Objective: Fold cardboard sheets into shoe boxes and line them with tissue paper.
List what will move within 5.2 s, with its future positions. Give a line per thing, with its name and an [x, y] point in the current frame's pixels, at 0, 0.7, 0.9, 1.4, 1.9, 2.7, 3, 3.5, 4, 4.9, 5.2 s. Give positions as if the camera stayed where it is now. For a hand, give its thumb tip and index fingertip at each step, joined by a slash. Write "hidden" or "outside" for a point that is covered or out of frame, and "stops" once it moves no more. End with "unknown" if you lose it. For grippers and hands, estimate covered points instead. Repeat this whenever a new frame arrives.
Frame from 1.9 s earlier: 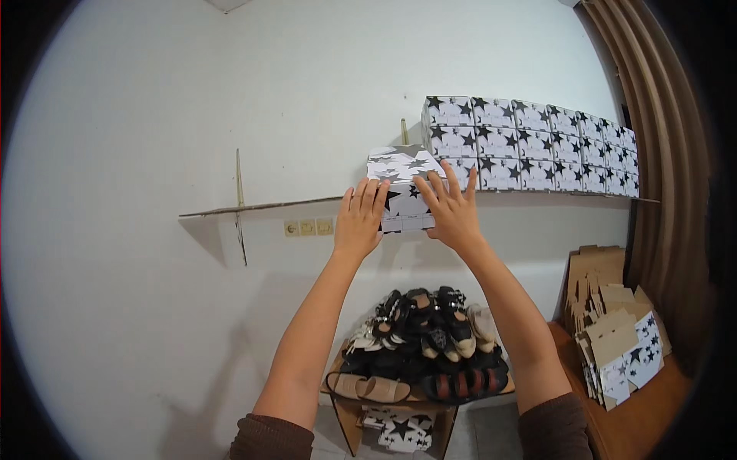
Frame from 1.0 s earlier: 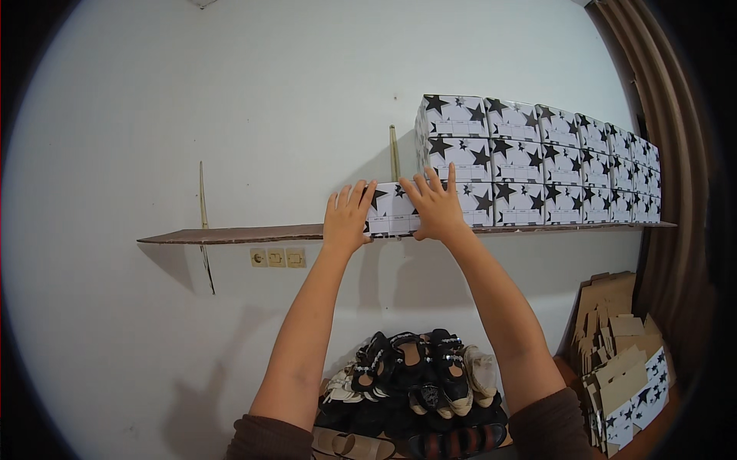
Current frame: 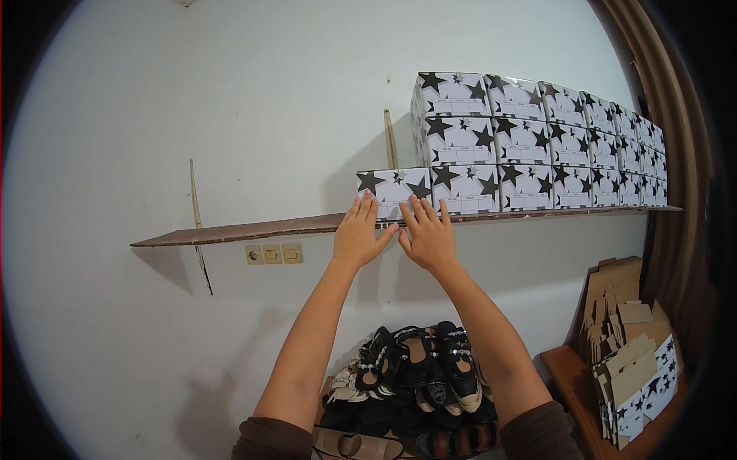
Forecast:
star-patterned foldable cardboard shoe box: [639, 382] [639, 382] [639, 382] [639, 382] [639, 382] [641, 393] [645, 397] hidden hidden hidden hidden
left hand: [393, 227]/[371, 200] [444, 400]/[447, 378] [475, 459]/[482, 441] outside unknown
right hand: [401, 229]/[405, 203] [452, 390]/[459, 371] [483, 456]/[494, 440] outside unknown

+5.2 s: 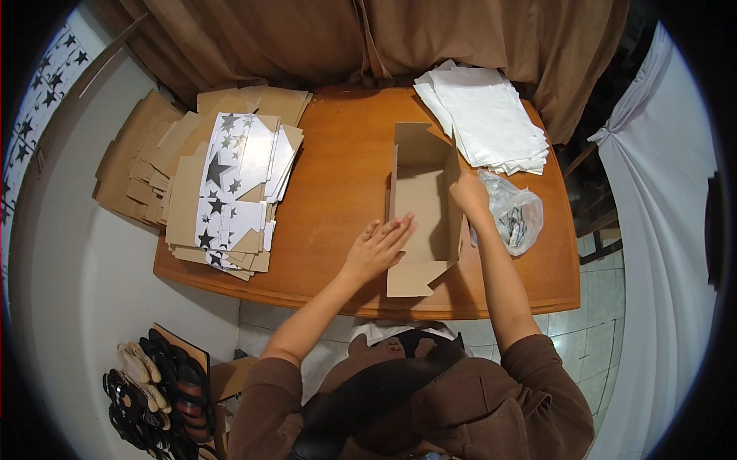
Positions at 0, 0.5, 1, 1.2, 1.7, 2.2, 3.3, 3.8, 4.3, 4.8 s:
star-patterned foldable cardboard shoe box: [423, 210] [421, 206] [421, 199] [420, 194] [415, 191] [415, 190] [414, 197] [413, 197] [416, 194] [417, 190]
left hand: [403, 249]/[413, 227] [402, 259]/[384, 209] [398, 175]/[395, 137] [393, 178]/[397, 140] [405, 206]/[393, 177] [415, 265]/[427, 238] [410, 229]/[410, 233] [419, 225]/[413, 227] [411, 125]/[416, 105] [408, 173]/[417, 172]
right hand: [459, 185]/[462, 179] [459, 182]/[461, 176] [454, 186]/[457, 181] [441, 188]/[453, 176] [425, 208]/[444, 178] [426, 201]/[447, 176] [444, 193]/[443, 180] [444, 196]/[442, 181] [423, 179]/[436, 155] [421, 185]/[433, 159]

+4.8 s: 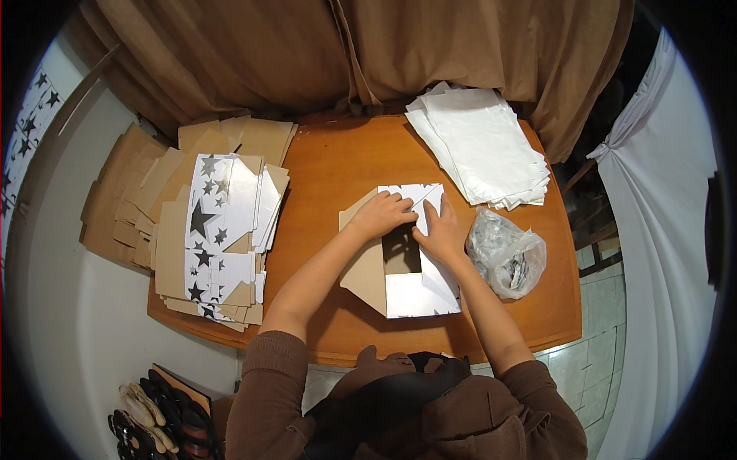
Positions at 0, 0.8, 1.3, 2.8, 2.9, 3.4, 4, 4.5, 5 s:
star-patterned foldable cardboard shoe box: [412, 250] [410, 252] [375, 272] [347, 284] [347, 284] [349, 277] [354, 274] [354, 271] [373, 238]
left hand: [401, 219]/[411, 217] [405, 226]/[402, 227] [366, 238]/[387, 208] [289, 299]/[299, 286] [293, 304]/[299, 291] [306, 282]/[306, 272] [326, 298]/[329, 274] [311, 258]/[305, 233] [305, 205]/[306, 212]
right hand: [415, 230]/[428, 200] [430, 227]/[428, 201] [396, 251]/[391, 223] [401, 334]/[384, 314] [396, 339]/[384, 316] [400, 307]/[412, 287] [377, 305]/[388, 286] [411, 290]/[424, 270] [445, 232]/[448, 214]

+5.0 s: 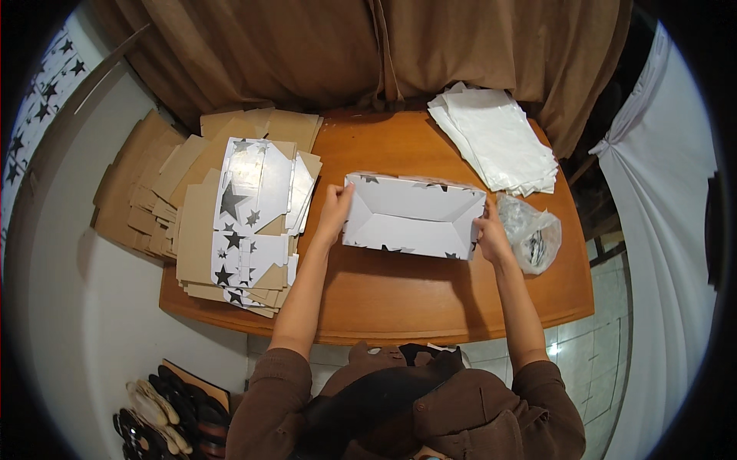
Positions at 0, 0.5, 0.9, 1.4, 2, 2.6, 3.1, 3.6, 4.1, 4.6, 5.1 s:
star-patterned foldable cardboard shoe box: [412, 216] [435, 199] [432, 224] [436, 229] [447, 240] [429, 252] [427, 248] [433, 248] [431, 232] stops
left hand: [350, 183]/[347, 192] [384, 234]/[365, 213] [382, 258]/[361, 244] [470, 268]/[442, 230] [423, 288]/[439, 256] [373, 237]/[356, 224] [372, 263]/[364, 251] [374, 263]/[364, 245] [379, 245]/[368, 233] [482, 287]/[484, 272] [487, 282]/[480, 270]
right hand: [477, 211]/[477, 197] [491, 229]/[498, 203] [492, 244]/[491, 232] [489, 216]/[485, 205] [483, 218]/[486, 190] [463, 186]/[464, 181] [426, 266]/[410, 258] [400, 294]/[382, 282] [415, 248]/[403, 246] [505, 245]/[498, 238] [497, 249]/[482, 239]

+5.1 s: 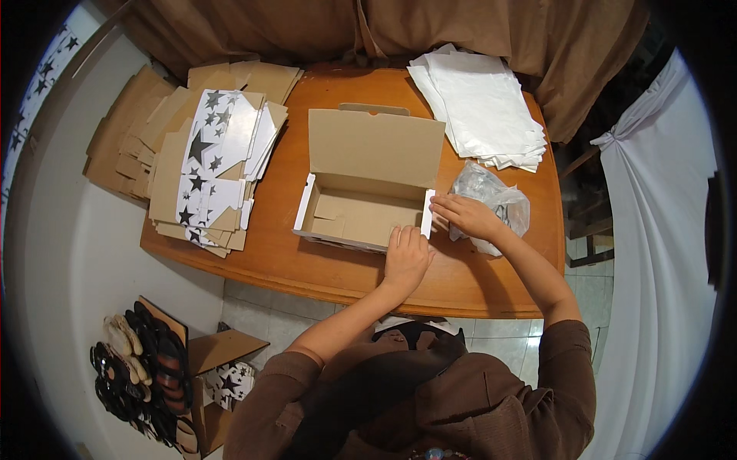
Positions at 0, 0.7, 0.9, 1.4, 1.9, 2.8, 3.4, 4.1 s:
left hand: [431, 252]/[422, 238] [425, 251]/[417, 244] [426, 249]/[418, 248] [432, 243]/[419, 232] [309, 248]/[308, 231] [305, 234]/[311, 231] [383, 258]/[392, 233] [469, 174]/[471, 168]
right hand: [450, 219]/[433, 205] [434, 206]/[430, 205] [436, 206]/[432, 207] [438, 209]/[429, 206] [430, 262]/[426, 251] [431, 261]/[427, 250] [421, 255]/[412, 238] [493, 177]/[487, 172]

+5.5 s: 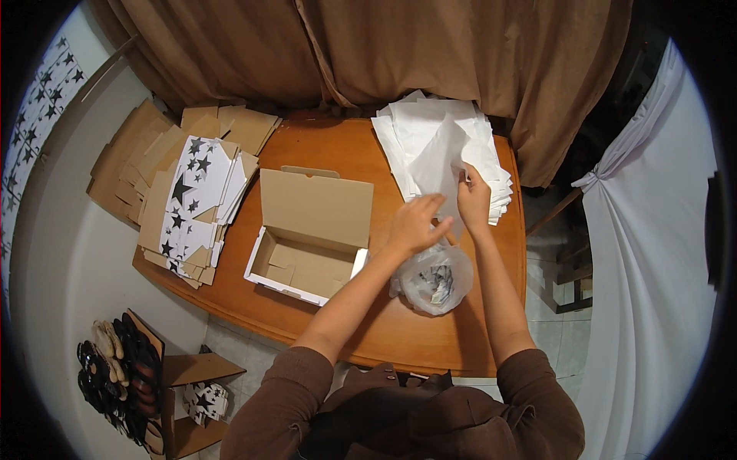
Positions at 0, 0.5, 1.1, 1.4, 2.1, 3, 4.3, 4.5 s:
white tissue paper sheet: [442, 167] [307, 151] [261, 238] [306, 259] [309, 256] [319, 260] [324, 268] [322, 268]
left hand: [447, 219]/[443, 200] [268, 219]/[267, 200] [228, 229]/[219, 216] [260, 238]/[242, 217] [263, 239]/[250, 218] [316, 282]/[329, 252] [300, 269]/[315, 246] [295, 268]/[311, 246]
right hand: [464, 179]/[461, 163] [311, 207]/[287, 193] [311, 236]/[309, 228] [379, 256]/[381, 254] [394, 251]/[410, 241] [326, 286]/[328, 249] [360, 281]/[350, 261] [363, 281]/[353, 261]

